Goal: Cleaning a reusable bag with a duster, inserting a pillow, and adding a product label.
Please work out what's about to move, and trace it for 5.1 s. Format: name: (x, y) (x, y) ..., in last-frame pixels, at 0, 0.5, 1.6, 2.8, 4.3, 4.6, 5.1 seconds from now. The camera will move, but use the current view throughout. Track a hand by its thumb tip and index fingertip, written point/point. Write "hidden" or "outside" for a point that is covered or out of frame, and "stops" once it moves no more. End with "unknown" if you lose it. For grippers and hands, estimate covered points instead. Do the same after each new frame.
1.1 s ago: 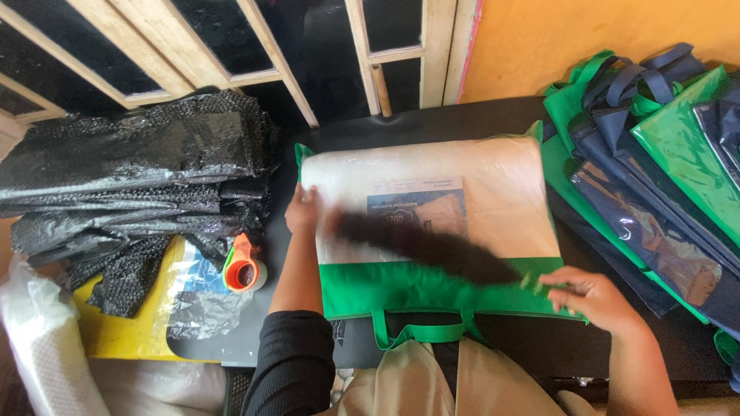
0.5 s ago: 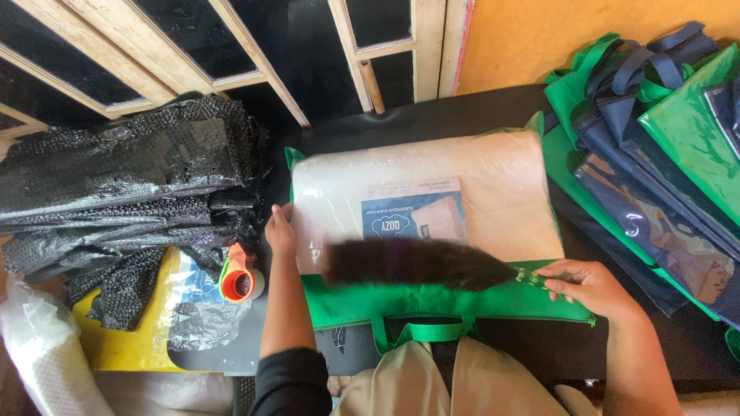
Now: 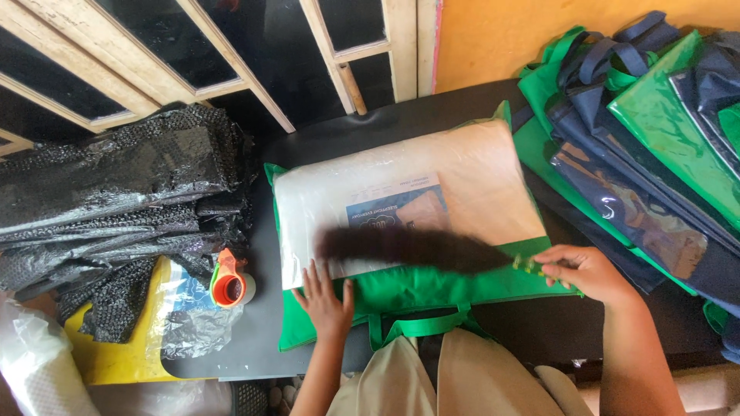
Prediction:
dark feather duster: (434, 251) (474, 223) (563, 202) (565, 217) (353, 184) (355, 207) (359, 218)
green bag with pillow inside: (407, 225) (407, 227) (411, 228) (402, 190) (401, 216) stops
left hand: (344, 281)/(323, 264) (350, 283)/(331, 263) (315, 310)/(281, 310) (296, 270)/(288, 276) (328, 270)/(304, 249) stops
right hand: (547, 262)/(539, 254) (573, 282)/(569, 275) (565, 291)/(575, 264) (525, 248)/(536, 231) (435, 238)/(428, 219) (433, 244)/(428, 227) (435, 245)/(432, 229)

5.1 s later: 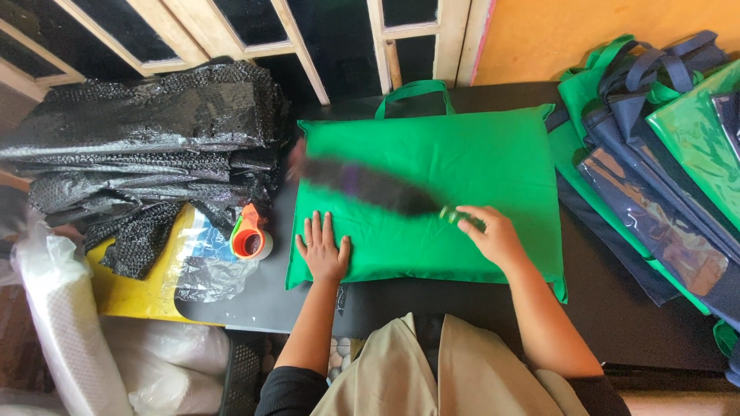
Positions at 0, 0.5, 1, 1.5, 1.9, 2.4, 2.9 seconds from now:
dark feather duster: (387, 192) (436, 203) (436, 226) (433, 242) (462, 170) (570, 179) (580, 182)
right hand: (459, 227)/(458, 211) (524, 233)/(522, 225) (535, 243)/(531, 234) (532, 245)/(528, 238) (555, 254)/(551, 241) (615, 272)/(611, 259) (618, 264)/(611, 250)

